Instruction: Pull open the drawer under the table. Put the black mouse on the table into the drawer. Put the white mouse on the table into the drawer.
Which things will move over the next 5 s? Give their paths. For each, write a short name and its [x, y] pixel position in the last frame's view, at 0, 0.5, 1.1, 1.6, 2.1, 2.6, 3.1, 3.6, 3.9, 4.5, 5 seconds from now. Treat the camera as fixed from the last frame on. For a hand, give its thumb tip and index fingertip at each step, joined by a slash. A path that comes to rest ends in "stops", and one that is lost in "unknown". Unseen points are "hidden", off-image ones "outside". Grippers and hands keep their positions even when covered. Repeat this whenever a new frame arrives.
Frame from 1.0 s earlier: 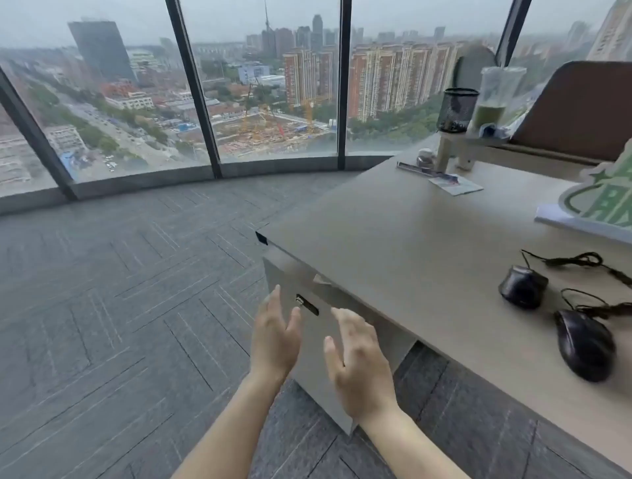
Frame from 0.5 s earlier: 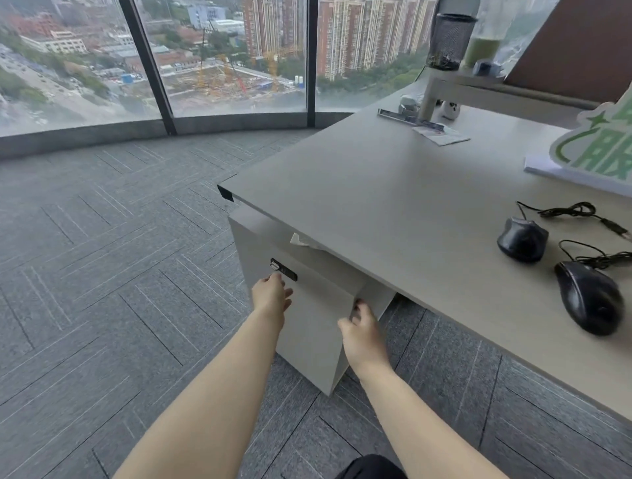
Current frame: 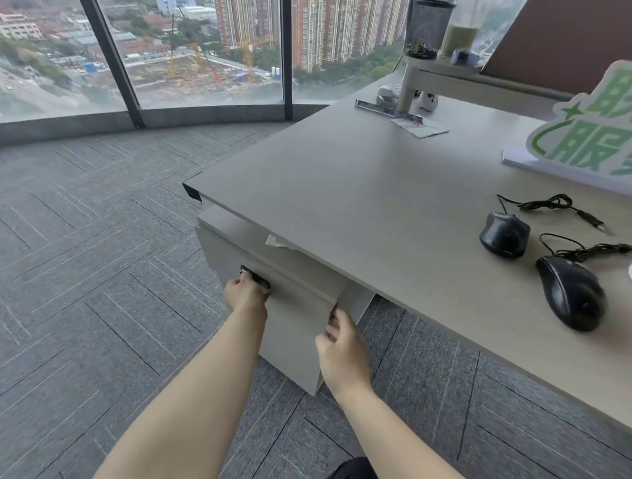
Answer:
gray wooden drawer: [265, 278] [215, 347] [179, 385] [185, 363] stops
black wired mouse: [505, 235] [505, 235] [505, 235] [505, 235] [505, 228] [405, 195] [172, 238] [199, 335] [205, 330] [210, 320] [210, 320]
black wired mouse: [572, 292] [572, 292] [572, 292] [572, 282] [555, 281] [560, 272] [292, 291] [238, 319] [243, 322] [262, 326] [262, 326]
left hand: [247, 277]/[255, 280] [142, 377]/[151, 375] [33, 465]/[54, 466] [436, 276]/[433, 256] [532, 244]/[508, 215] [438, 217]/[418, 176] [180, 268]/[145, 231] [202, 344]/[185, 327] [205, 332]/[188, 321] [415, 257]/[418, 243] outside
right hand: [321, 338]/[329, 309] [255, 464]/[227, 473] outside [569, 294]/[588, 266] [566, 303]/[589, 266] [563, 290]/[597, 247] [283, 313]/[296, 262] [243, 333]/[245, 303] [251, 333]/[255, 296] [505, 271]/[498, 244] outside

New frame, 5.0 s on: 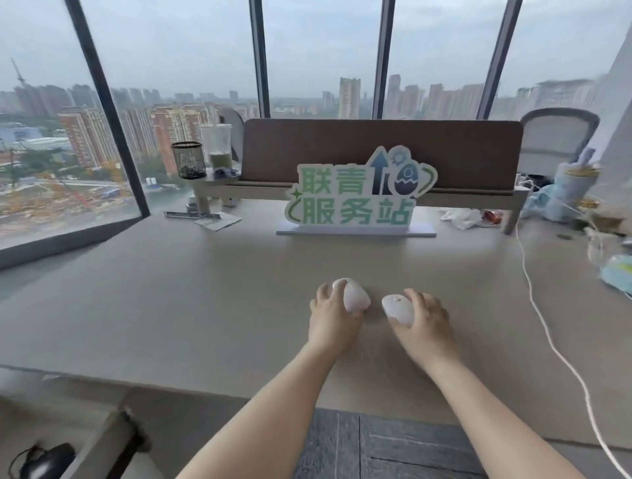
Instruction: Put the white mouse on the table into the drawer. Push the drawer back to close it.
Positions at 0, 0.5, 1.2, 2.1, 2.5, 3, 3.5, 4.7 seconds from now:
gray wooden drawer: [64, 439] [64, 439] [64, 439] [64, 439] [64, 439] outside outside [42, 421]
white wireless mouse: [351, 295] [337, 290] outside outside outside outside outside hidden
white wireless mouse: [399, 309] [400, 311] [40, 442] outside outside outside outside hidden
left hand: [359, 309]/[346, 281] [350, 298]/[351, 288] outside outside outside outside outside [48, 437]/[67, 431]
right hand: [390, 323]/[406, 300] [401, 329]/[405, 299] [37, 465]/[36, 422] outside outside outside outside [116, 434]/[113, 443]

